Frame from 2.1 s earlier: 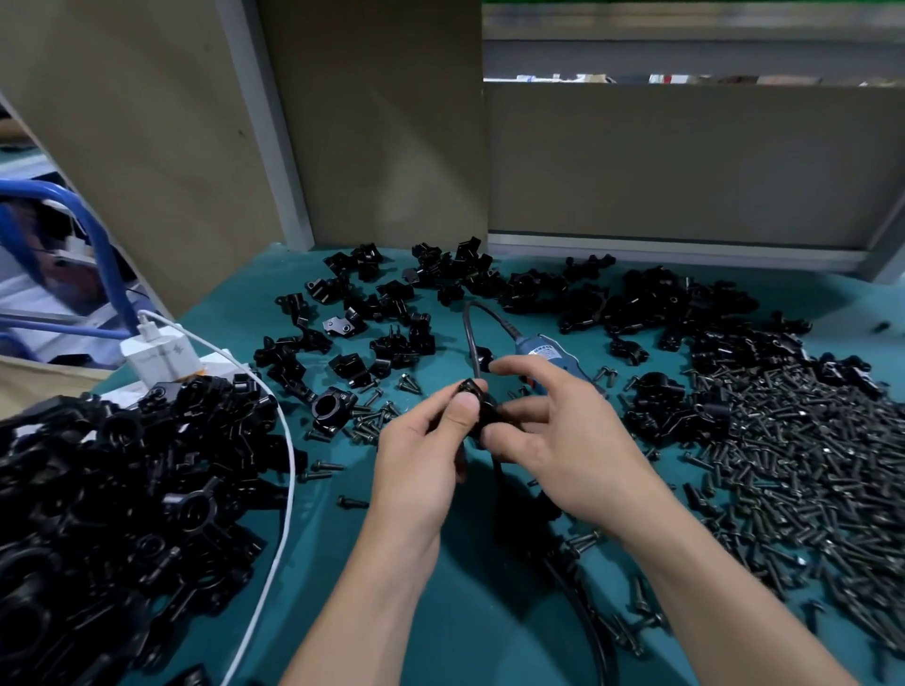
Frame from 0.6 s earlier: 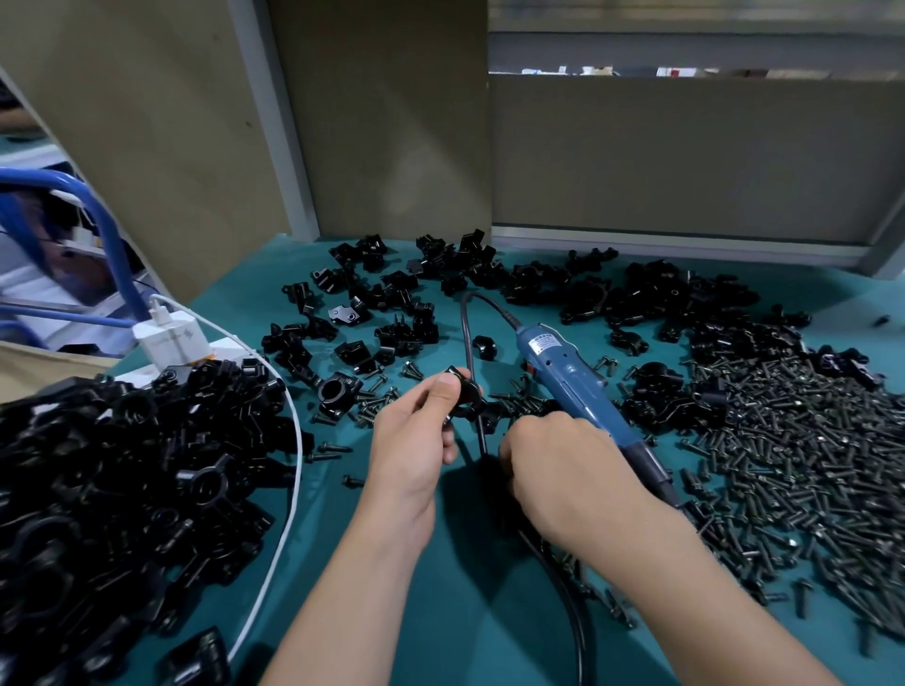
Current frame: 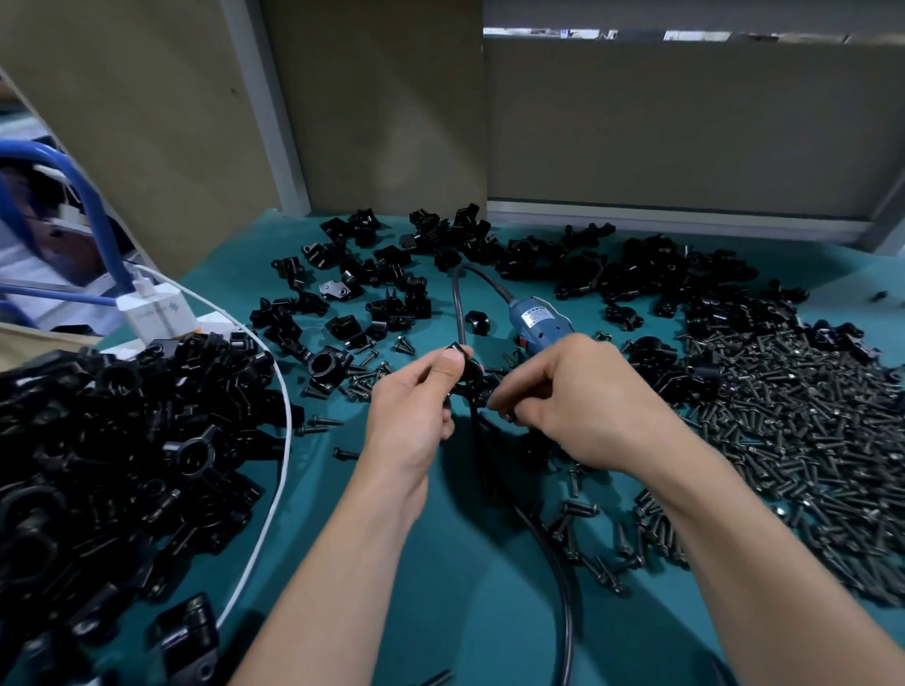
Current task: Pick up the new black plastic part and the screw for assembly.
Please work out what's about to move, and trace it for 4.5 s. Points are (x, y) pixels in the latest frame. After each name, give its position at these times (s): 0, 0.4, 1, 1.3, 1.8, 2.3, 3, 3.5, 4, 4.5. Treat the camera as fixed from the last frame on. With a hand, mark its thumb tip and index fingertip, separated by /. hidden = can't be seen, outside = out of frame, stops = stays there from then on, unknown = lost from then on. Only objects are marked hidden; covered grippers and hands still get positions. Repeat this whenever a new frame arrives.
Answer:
blue electric screwdriver: (549, 330) (549, 330) (549, 330) (549, 330) (549, 330) (549, 330) (549, 330) (549, 330) (549, 330) (582, 387)
black plastic clamp assembly: (465, 373) (465, 373) (483, 376) (493, 373) (475, 372) (473, 372) (479, 383) (477, 380) (481, 383) (452, 367)
dark metal screw: hidden hidden (515, 341) (504, 355) (502, 366) (502, 362) (507, 377) (507, 376) (490, 366) (474, 357)
left hand: (450, 354)/(466, 351) (450, 352)/(467, 351) (473, 355)/(490, 350) (485, 359)/(503, 348) (502, 378)/(493, 340) (504, 371)/(501, 335) (503, 391)/(514, 366) (504, 386)/(509, 363) (504, 392)/(514, 364) (474, 361)/(476, 341)
right hand: (520, 400)/(486, 403) (514, 437)/(497, 434) (530, 337)/(521, 333) (513, 346)/(515, 354) (503, 355)/(507, 370) (503, 352)/(514, 377) (507, 371)/(524, 408) (507, 372)/(517, 398) (509, 352)/(532, 401) (559, 330)/(567, 325)

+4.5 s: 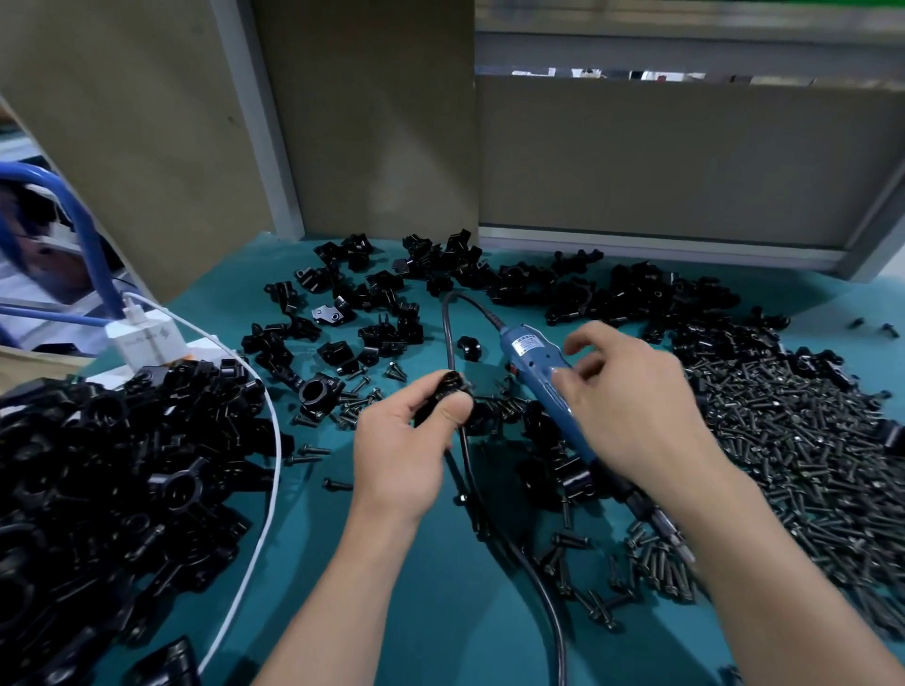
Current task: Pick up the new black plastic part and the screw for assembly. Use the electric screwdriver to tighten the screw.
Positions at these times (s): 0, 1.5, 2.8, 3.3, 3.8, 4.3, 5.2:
blue electric screwdriver: (573, 417) (673, 342) (657, 346) (653, 346) (662, 327) (652, 347) (622, 381)
black plastic clamp assembly: (444, 397) (468, 412) (460, 416) (458, 418) (475, 445) (465, 465) (424, 415)
dark metal screw: (465, 388) (495, 405) (483, 408) (480, 409) (471, 427) (463, 416) (450, 398)
left hand: (466, 390)/(468, 372) (491, 411)/(474, 378) (487, 421)/(472, 387) (487, 425)/(474, 388) (495, 433)/(503, 436) (482, 445)/(480, 464) (441, 401)/(449, 402)
right hand: (549, 360)/(557, 354) (642, 310)/(661, 319) (626, 312)/(642, 318) (624, 312)/(642, 320) (625, 299)/(646, 301) (630, 311)/(638, 309) (584, 381)/(625, 351)

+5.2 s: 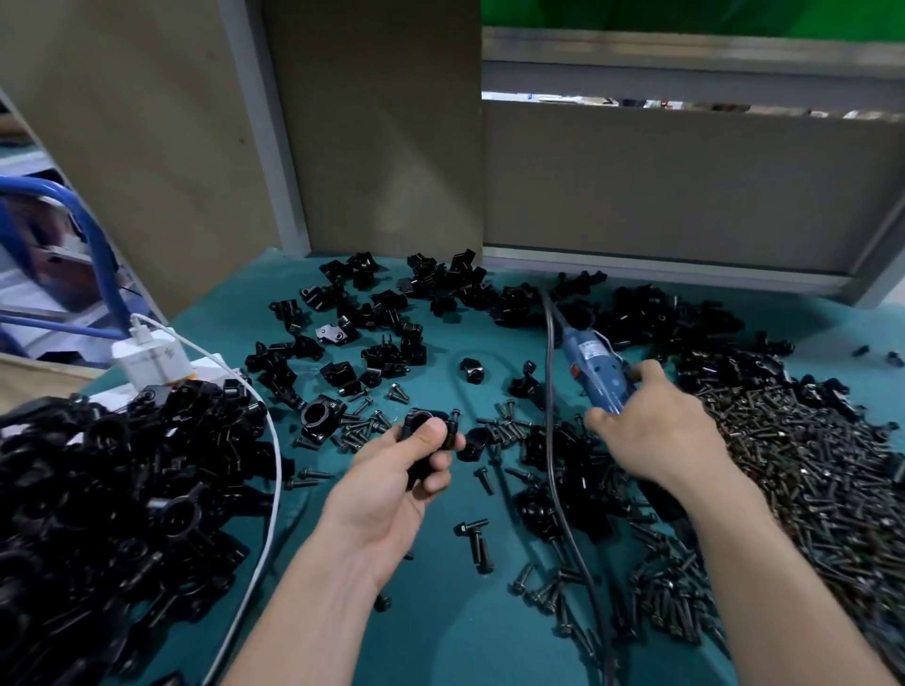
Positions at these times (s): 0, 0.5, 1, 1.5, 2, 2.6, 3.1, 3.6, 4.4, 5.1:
blue electric screwdriver: (625, 410) (609, 421) (621, 434) (621, 434) (621, 434) (621, 434) (621, 434) (621, 434) (621, 427) (660, 361)
black plastic clamp assembly: (426, 441) (382, 425) (381, 419) (448, 422) (451, 428) (452, 433) (453, 439) (453, 439) (421, 421) (455, 437)
dark metal screw: (452, 424) (399, 399) hidden hidden hidden hidden hidden hidden hidden hidden
dark metal screw: (484, 480) (484, 480) (484, 446) (485, 408) (486, 429) (484, 426) (482, 430) (484, 430) (452, 415) (487, 430)
left hand: (443, 429)/(451, 428) (395, 409)/(406, 409) (405, 411)/(402, 407) (487, 441)/(473, 403) (494, 453)/(484, 407) (494, 457)/(486, 415) (488, 464)/(486, 425) (486, 465)/(483, 424) (442, 420)/(442, 400) (480, 453)/(482, 425)
right hand: (587, 408)/(628, 377) (594, 408)/(611, 401) (476, 501)/(457, 503) (497, 405)/(494, 403) (486, 417)/(489, 425) (486, 423)/(498, 440) (487, 420)/(518, 459) (489, 423)/(493, 444) (612, 444)/(622, 394) (615, 346)/(631, 333)

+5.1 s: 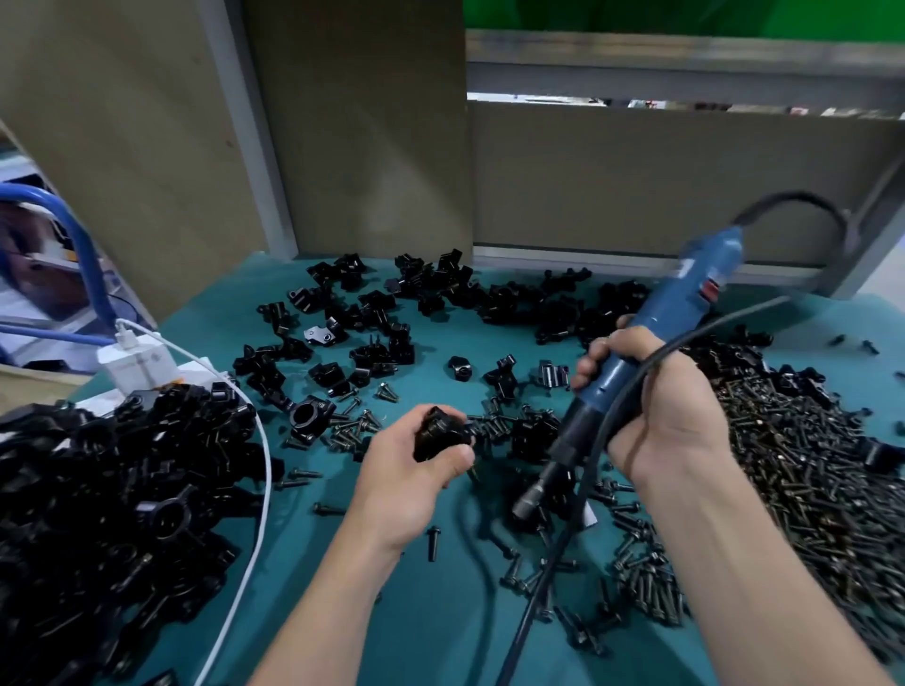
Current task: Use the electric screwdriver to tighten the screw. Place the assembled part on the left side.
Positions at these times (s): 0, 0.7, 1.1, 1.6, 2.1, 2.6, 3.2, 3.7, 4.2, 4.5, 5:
blue electric screwdriver: (636, 354) (662, 376) (655, 381) (653, 379) (643, 380) (629, 383) (633, 381) (632, 385) (630, 377) (640, 381) (647, 423)
black plastic clamp assembly: (443, 433) (457, 462) (451, 462) (453, 455) (446, 454) (441, 459) (446, 461) (448, 463) (445, 456) (446, 459) (412, 438)
dark metal screw: (474, 426) (488, 471) (482, 468) (484, 459) (476, 464) (471, 468) (475, 468) (477, 471) (476, 467) hidden hidden
left hand: (467, 448)/(469, 421) (482, 483)/(490, 464) (476, 483)/(484, 469) (480, 478)/(486, 450) (469, 477)/(479, 452) (464, 482)/(472, 454) (470, 485)/(475, 452) (474, 483)/(478, 442) (471, 474)/(476, 458) (465, 477)/(476, 464) (453, 463)/(446, 440)
right hand: (595, 340)/(611, 327) (615, 352)/(646, 351) (607, 354)/(636, 353) (613, 348)/(637, 353) (600, 349)/(625, 350) (584, 358)/(610, 354) (584, 358)/(614, 360) (581, 365)/(608, 364) (589, 354)/(616, 352) (612, 349)/(618, 340) (611, 388)/(642, 383)

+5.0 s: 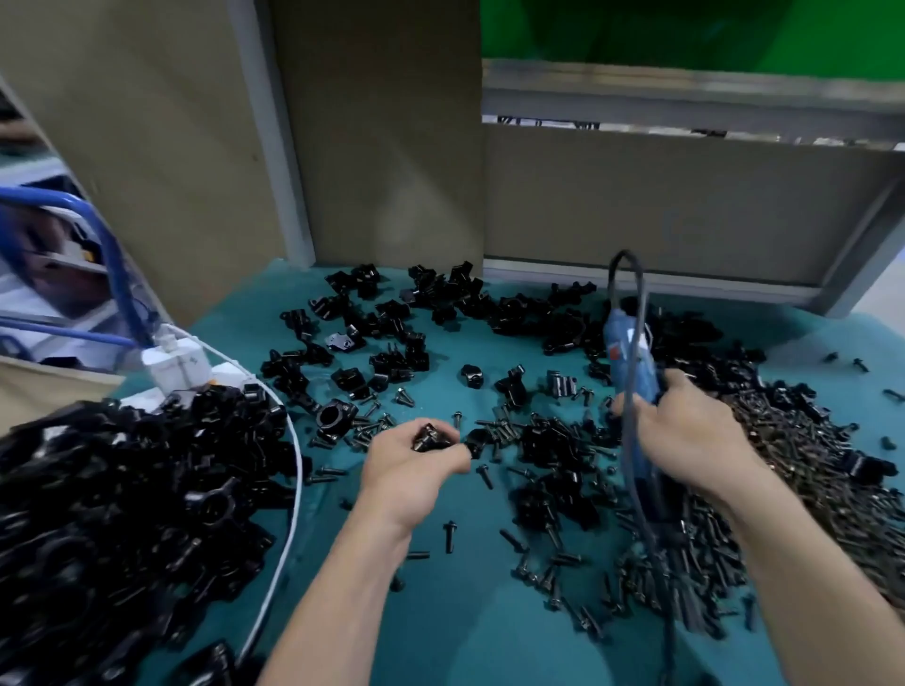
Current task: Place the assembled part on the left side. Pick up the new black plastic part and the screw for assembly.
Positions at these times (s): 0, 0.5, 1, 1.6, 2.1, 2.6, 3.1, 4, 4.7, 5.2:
blue electric screwdriver: (648, 431) (548, 426) (578, 449) (619, 481) stops
black plastic clamp assembly: (433, 440) (356, 408) hidden hidden hidden hidden hidden hidden hidden hidden
black plastic clamp half with shiny face: hidden hidden hidden hidden hidden hidden (408, 418) (454, 405) (464, 415) (431, 414)
black plastic clamp half: hidden hidden hidden hidden hidden hidden hidden (471, 415) (480, 433) hidden
left hand: (470, 463)/(464, 442) (351, 377)/(372, 378) (137, 438)/(103, 361) (378, 421)/(362, 368) (373, 450)/(401, 405) (391, 418)/(402, 401) (400, 406)/(394, 380) (470, 419)/(466, 390) (467, 392)/(490, 449) (424, 414)/(444, 401)
right hand: (616, 399)/(644, 395) (489, 418)/(524, 389) (222, 407)/(195, 386) (380, 396)/(369, 353) (441, 426)/(417, 399) (424, 365)/(388, 321) (469, 374)/(440, 342) (468, 424)/(452, 391) (499, 436)/(487, 417) (543, 397)/(531, 372)

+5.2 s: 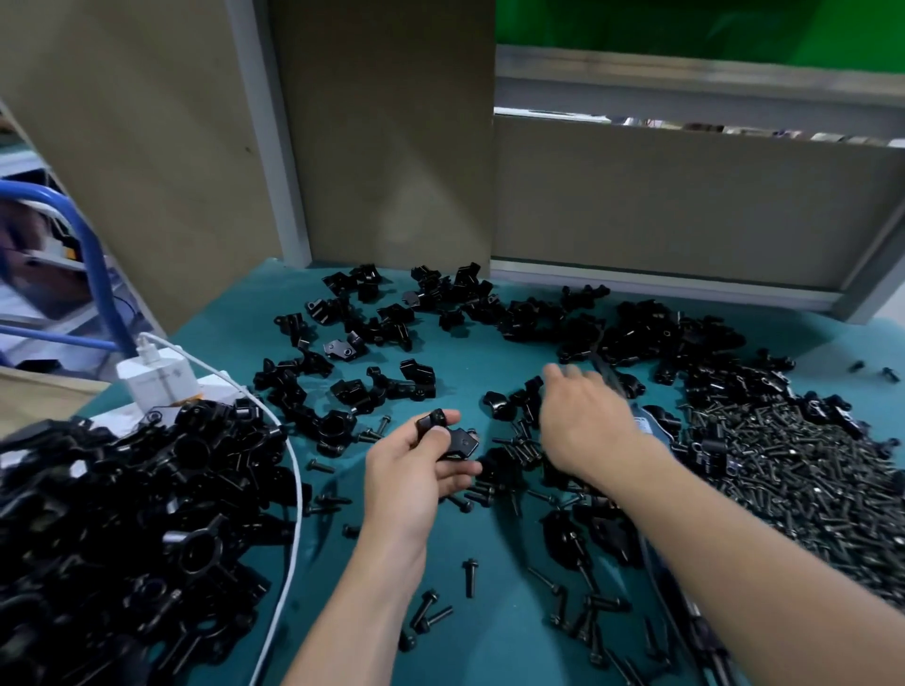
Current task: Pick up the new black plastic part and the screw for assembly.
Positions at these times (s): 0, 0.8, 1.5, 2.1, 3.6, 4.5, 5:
black plastic clamp half with shiny face: (445, 434) (435, 437) (447, 438) (464, 432) (462, 394) (456, 443) (465, 449)
black plastic clamp half: hidden hidden (505, 427) (515, 450) hidden hidden hidden
black plastic clamp half: hidden hidden hidden hidden (588, 354) (506, 443) (500, 439)
left hand: (437, 433)/(460, 419) (436, 436)/(455, 420) (466, 458)/(473, 458) (511, 440)/(503, 432) (479, 384)/(488, 383) (494, 455)/(509, 428) (480, 498)/(501, 451)
right hand: (565, 413)/(550, 384) (513, 379)/(520, 370) (499, 448)/(487, 417) (514, 430)/(503, 441) (580, 367)/(578, 365) (509, 445)/(499, 431) (510, 460)/(497, 422)

